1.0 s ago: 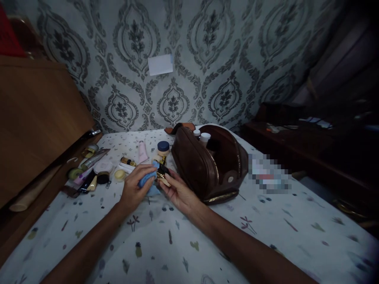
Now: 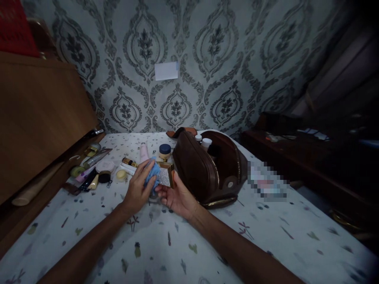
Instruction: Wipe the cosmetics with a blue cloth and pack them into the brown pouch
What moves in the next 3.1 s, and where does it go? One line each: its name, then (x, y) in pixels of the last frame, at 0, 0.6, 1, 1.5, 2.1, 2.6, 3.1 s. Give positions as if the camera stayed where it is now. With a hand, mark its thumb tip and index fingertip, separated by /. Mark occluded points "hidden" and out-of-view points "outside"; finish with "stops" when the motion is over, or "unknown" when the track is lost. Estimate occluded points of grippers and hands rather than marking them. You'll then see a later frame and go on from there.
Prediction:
blue cloth: (152, 177) (159, 177) (149, 180) (156, 180) (168, 187) (152, 181) (146, 179)
left hand: (153, 176)/(156, 160) (158, 185)/(165, 180) (152, 173)/(154, 170) (157, 181)/(163, 178) (164, 197)/(169, 199) (154, 178)/(159, 176) (151, 175)/(155, 175)
right hand: (172, 169)/(158, 181) (181, 166)/(162, 175) (175, 168)/(158, 182) (166, 173)/(157, 183) (177, 167)/(162, 177) (170, 172)/(157, 180) (157, 192)/(168, 167)

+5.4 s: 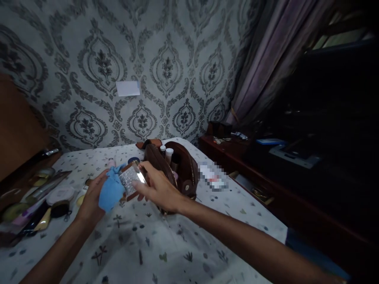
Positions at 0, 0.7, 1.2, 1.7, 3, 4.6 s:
blue cloth: (111, 190) (161, 178) (164, 192) stops
glittery gold square compact: (132, 180) (175, 149) hidden hidden hidden hidden
left hand: (112, 175)/(113, 170) (160, 169)/(167, 164) (161, 181)/(174, 177) stops
right hand: (131, 182)/(132, 175) (177, 150)/(178, 146) (180, 164)/(176, 156) (176, 168)/(175, 161) unknown

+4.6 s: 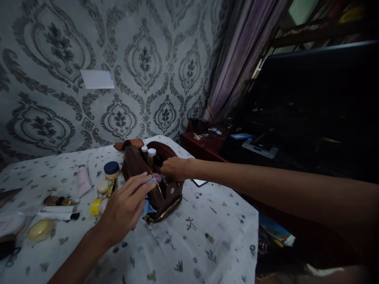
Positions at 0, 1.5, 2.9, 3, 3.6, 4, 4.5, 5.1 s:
blue cloth: (148, 205) (151, 183) (88, 235) (88, 235) (95, 238) (91, 239) (87, 244) (89, 226)
small jar with yellow lid: (99, 207) (99, 207) (98, 213) (100, 213) (101, 212) (99, 210) (103, 218) (107, 213)
left hand: (142, 193)/(157, 184) (144, 193)/(158, 180) (78, 218)/(91, 208) (81, 214)/(93, 207) (100, 218)/(101, 207) (95, 215)/(95, 206) (92, 211)/(95, 210) (99, 220)/(100, 205)

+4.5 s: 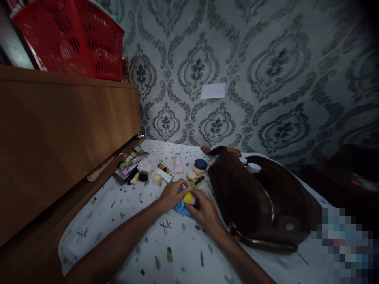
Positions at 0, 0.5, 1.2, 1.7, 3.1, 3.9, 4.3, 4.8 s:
blue cloth: (181, 207) (189, 196) (186, 206) (189, 204) (183, 199) (185, 203) (183, 199) (189, 204)
small jar with yellow lid: (190, 199) (194, 197) (195, 195) (197, 197) (201, 198) (198, 197) (194, 192) (198, 189)
left hand: (190, 187)/(189, 189) (197, 197)/(199, 187) (194, 197)/(191, 190) (194, 197)/(193, 191) (186, 192)/(188, 191) (193, 186)/(190, 195) (188, 178)/(191, 184) (195, 194)/(193, 187)
right hand: (187, 204)/(185, 192) (189, 200)/(189, 192) (190, 200)/(189, 191) (191, 202)/(191, 190) (185, 209)/(189, 194) (187, 205)/(189, 190) (192, 199)/(191, 184) (197, 193)/(196, 186)

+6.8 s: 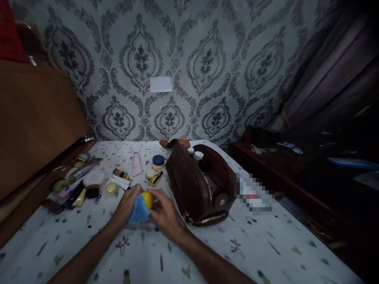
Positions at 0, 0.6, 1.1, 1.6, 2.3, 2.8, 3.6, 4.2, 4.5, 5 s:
blue cloth: (139, 210) (140, 206) (143, 214) (143, 213) (142, 195) (143, 200) (158, 209) (201, 190) (192, 193) (193, 194)
small jar with yellow lid: (147, 200) (149, 197) (150, 198) (150, 197) (153, 204) (153, 203) (175, 191) (233, 168) (226, 183) (223, 186)
left hand: (141, 183)/(143, 194) (140, 183)/(143, 187) (144, 187)/(147, 194) (144, 187)/(147, 192) (148, 195)/(146, 187) (150, 196)/(148, 193) (154, 179)/(155, 180) (198, 205)/(218, 198) (189, 215)/(220, 210) (191, 212)/(220, 208)
right hand: (145, 208)/(144, 191) (146, 207)/(147, 189) (145, 205)/(147, 192) (147, 206)/(147, 193) (147, 210)/(150, 199) (143, 212)/(146, 194) (160, 204)/(163, 181) (217, 174)/(216, 156) (209, 188)/(211, 182) (208, 194)/(203, 190)

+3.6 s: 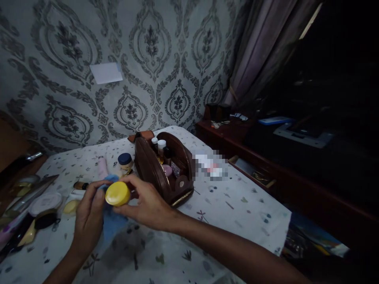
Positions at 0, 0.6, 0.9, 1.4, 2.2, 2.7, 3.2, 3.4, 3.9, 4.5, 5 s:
blue cloth: (113, 217) (160, 180) (153, 186) (153, 186) (152, 187) (155, 193) (152, 192) (140, 200) (122, 200) (109, 216) (109, 212)
small jar with yellow lid: (118, 195) (173, 154) (176, 168) (174, 172) (171, 177) (167, 175) stops
gold lipstick tube: (126, 178) (126, 178) (126, 178) (126, 178) (126, 178) (126, 178) (126, 178) (126, 178) (127, 176) (125, 195) (124, 212)
left hand: (102, 187)/(109, 186) (158, 196)/(176, 183) (153, 208)/(178, 193) (154, 205)/(178, 192) (156, 206)/(176, 193) (161, 209)/(174, 194) (158, 208)/(171, 195) (134, 208)/(150, 193) (124, 183)/(121, 182) (108, 198)/(112, 203) (107, 205)/(113, 201)
right hand: (111, 211)/(113, 186) (169, 161)/(164, 144) (170, 175)/(169, 169) (172, 180)/(168, 178) (176, 179)/(174, 182) unknown

